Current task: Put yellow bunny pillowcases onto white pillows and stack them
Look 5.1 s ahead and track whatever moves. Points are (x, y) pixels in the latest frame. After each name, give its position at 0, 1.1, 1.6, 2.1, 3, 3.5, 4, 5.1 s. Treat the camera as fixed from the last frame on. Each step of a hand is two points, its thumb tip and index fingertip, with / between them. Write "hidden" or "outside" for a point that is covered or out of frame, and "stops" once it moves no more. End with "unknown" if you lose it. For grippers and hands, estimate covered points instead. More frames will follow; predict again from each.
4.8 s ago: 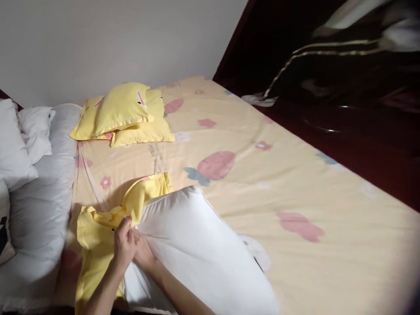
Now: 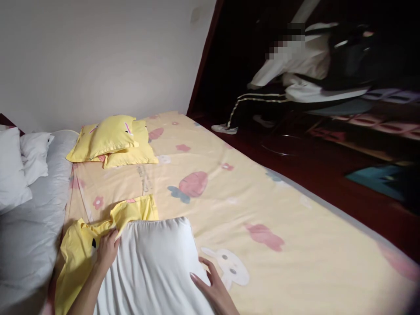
white pillow: (156, 270) (146, 279) (145, 275) (144, 272) (148, 263) (147, 256) (146, 251) (151, 257)
yellow bunny pillowcase: (89, 245) (101, 247) (111, 239) hidden hidden (74, 247) (75, 246) (77, 253)
left hand: (116, 237)/(120, 231) (93, 234)/(93, 233) (99, 214)/(102, 218) unknown
right hand: (192, 270)/(189, 259) (180, 282)/(177, 277) unknown

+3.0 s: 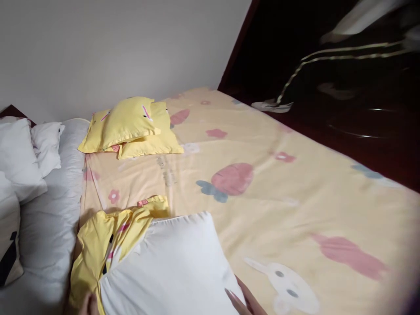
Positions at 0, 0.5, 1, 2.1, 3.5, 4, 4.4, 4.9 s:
white pillow: (174, 270) (171, 261) (174, 263) (179, 267) (179, 270) (180, 278) (179, 284) (159, 286)
yellow bunny pillowcase: hidden (86, 246) (86, 249) (90, 256) (92, 260) (95, 267) (94, 262) (105, 253)
right hand: (228, 288)/(226, 273) (211, 266)/(216, 264) (139, 287)/(115, 270) (156, 290)/(136, 280) (148, 279)/(133, 272) (136, 302)/(134, 309) (204, 240)/(210, 231) (181, 295)/(182, 275)

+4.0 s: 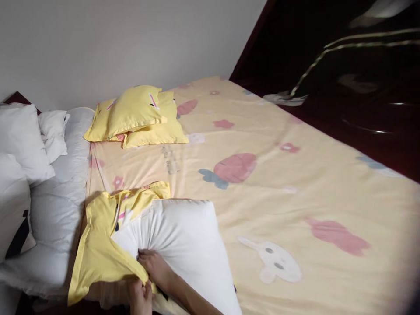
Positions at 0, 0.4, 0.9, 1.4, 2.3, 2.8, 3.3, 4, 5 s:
white pillow: (180, 251) (179, 257) (161, 256) (149, 270) (132, 251) (134, 253) (149, 282) outside outside
yellow bunny pillowcase: (104, 239) (105, 232) (116, 221) (78, 241) hidden hidden hidden hidden hidden
left hand: (150, 279)/(152, 288) (136, 264)/(140, 273) (136, 215)/(143, 213) (146, 240)/(147, 205) (76, 192)/(79, 185) (83, 241)/(78, 197) (128, 257)/(123, 233) unknown
right hand: (140, 269)/(138, 275) (205, 219)/(211, 214) (181, 262)/(183, 248) (166, 258)/(166, 224) (215, 242)/(213, 208) (206, 222)/(195, 205) (180, 259)/(189, 216) outside/(138, 264) outside/(131, 287)

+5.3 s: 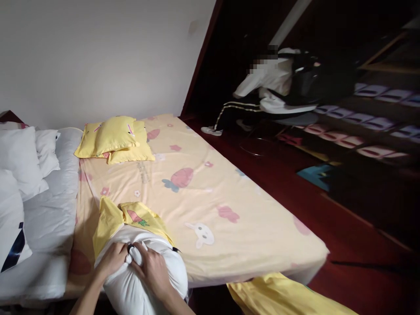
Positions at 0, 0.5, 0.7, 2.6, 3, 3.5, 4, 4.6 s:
white pillow: (143, 271) (145, 269) (146, 268) (141, 269) (138, 268) (130, 266) (130, 269) (134, 273)
yellow bunny pillowcase: (123, 218) (130, 217) (132, 217) (123, 244) (117, 239) (115, 241) (116, 243) (114, 249)
left hand: (127, 244)/(131, 255) (123, 224)/(121, 221) (127, 229)/(124, 227) (130, 258)/(124, 236) (121, 255)/(121, 242) (117, 250)/(118, 247) (118, 249)/(121, 251) (117, 249)/(120, 258)
right hand: (134, 259)/(132, 246) (134, 259)/(132, 245) (136, 258)/(134, 245) (134, 256)/(126, 231) (144, 257)/(134, 239) (128, 241)/(123, 232) (133, 264)/(122, 247) (143, 247)/(138, 221)

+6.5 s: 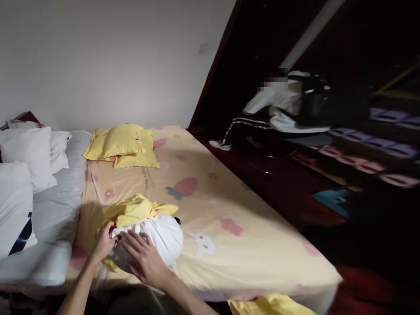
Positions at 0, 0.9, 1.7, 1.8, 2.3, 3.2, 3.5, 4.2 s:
white pillow: (148, 243) (147, 238) (143, 230) (140, 226) (138, 227) (124, 240) (115, 247) (121, 245)
yellow bunny pillowcase: (133, 211) (129, 211) (124, 205) (121, 203) (119, 203) (107, 212) (102, 213) (106, 212)
left hand: (116, 235)/(117, 230) (113, 233)/(112, 241) (107, 235)/(111, 242) (109, 236)/(112, 241) (103, 233)/(107, 236) (97, 239)/(104, 239) (103, 223)/(109, 215) (111, 218)/(118, 216)
right hand: (132, 262)/(121, 240) (126, 256)/(118, 235) (123, 246)/(113, 231) (117, 238)/(111, 226) (129, 249)/(117, 236) (135, 230)/(133, 222) (126, 243)/(123, 232) (117, 262)/(114, 230)

